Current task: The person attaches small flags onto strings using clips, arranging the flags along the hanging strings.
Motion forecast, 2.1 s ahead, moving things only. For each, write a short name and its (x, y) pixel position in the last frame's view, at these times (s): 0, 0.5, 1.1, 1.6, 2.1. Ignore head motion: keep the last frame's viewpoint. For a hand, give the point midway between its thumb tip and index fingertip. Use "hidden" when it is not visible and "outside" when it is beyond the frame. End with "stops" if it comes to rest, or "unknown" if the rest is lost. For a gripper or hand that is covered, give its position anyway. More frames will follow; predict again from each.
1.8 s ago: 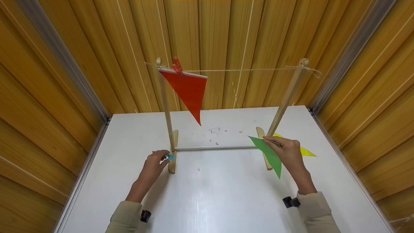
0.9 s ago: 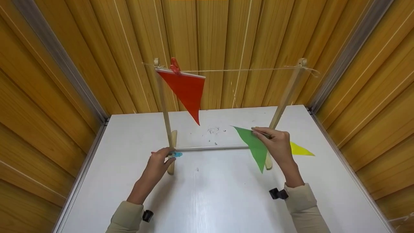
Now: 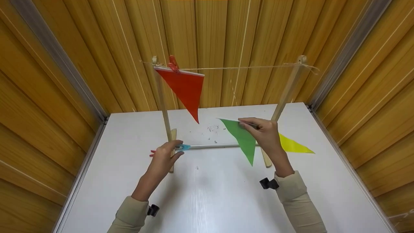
green triangular flag: (243, 136) (240, 134) (239, 130) (237, 126) (236, 117)
blue clip: (184, 148) (187, 143) (192, 135) (198, 123) (200, 115)
left hand: (186, 151) (190, 147) (194, 137) (199, 127) (201, 118)
right hand: (244, 124) (242, 122) (241, 117) (242, 111) (244, 103)

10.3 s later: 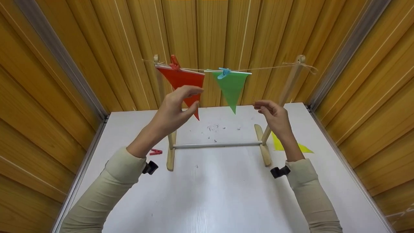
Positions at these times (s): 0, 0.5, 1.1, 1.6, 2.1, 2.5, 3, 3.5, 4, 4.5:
yellow triangular flag: (279, 143) (279, 143) (279, 143) (279, 143) (279, 143) (279, 143) (279, 143) (279, 143) (279, 143) (286, 136)
left hand: (205, 100) (193, 115) (185, 125) (178, 130) (174, 133) (168, 136) (162, 143) (161, 147) (159, 152) (160, 156)
right hand: (261, 107) (263, 121) (264, 130) (271, 140) (278, 141) (277, 141) (275, 144) (275, 144) (276, 146) (277, 149)

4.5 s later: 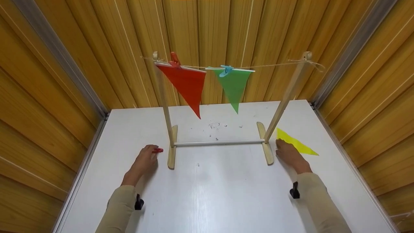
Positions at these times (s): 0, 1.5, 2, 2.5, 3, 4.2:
yellow triangular flag: (293, 143) (292, 143) (294, 148) (299, 152) (301, 156) (274, 148)

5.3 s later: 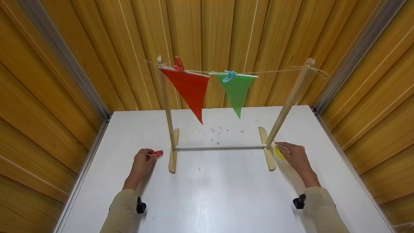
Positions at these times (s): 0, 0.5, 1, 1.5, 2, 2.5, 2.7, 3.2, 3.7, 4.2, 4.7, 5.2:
yellow triangular flag: (279, 153) (288, 162) (276, 150) (276, 153) (274, 148) (276, 149) (276, 149) (278, 144) (276, 142) (279, 139) (281, 135) (281, 124)
red clip: (157, 153) (159, 154) (161, 155) (167, 151) (180, 146) (192, 144) (194, 143) (203, 139) (208, 136) (209, 132) (211, 124) (220, 114)
left hand: (158, 157) (160, 157) (162, 157) (169, 154) (183, 149) (193, 147) (196, 146) (203, 143) (208, 139) (210, 135) (211, 129) (220, 117)
right hand: (281, 148) (281, 146) (276, 145) (275, 143) (276, 137) (277, 138) (277, 138) (278, 132) (278, 128) (281, 127) (284, 122) (288, 110)

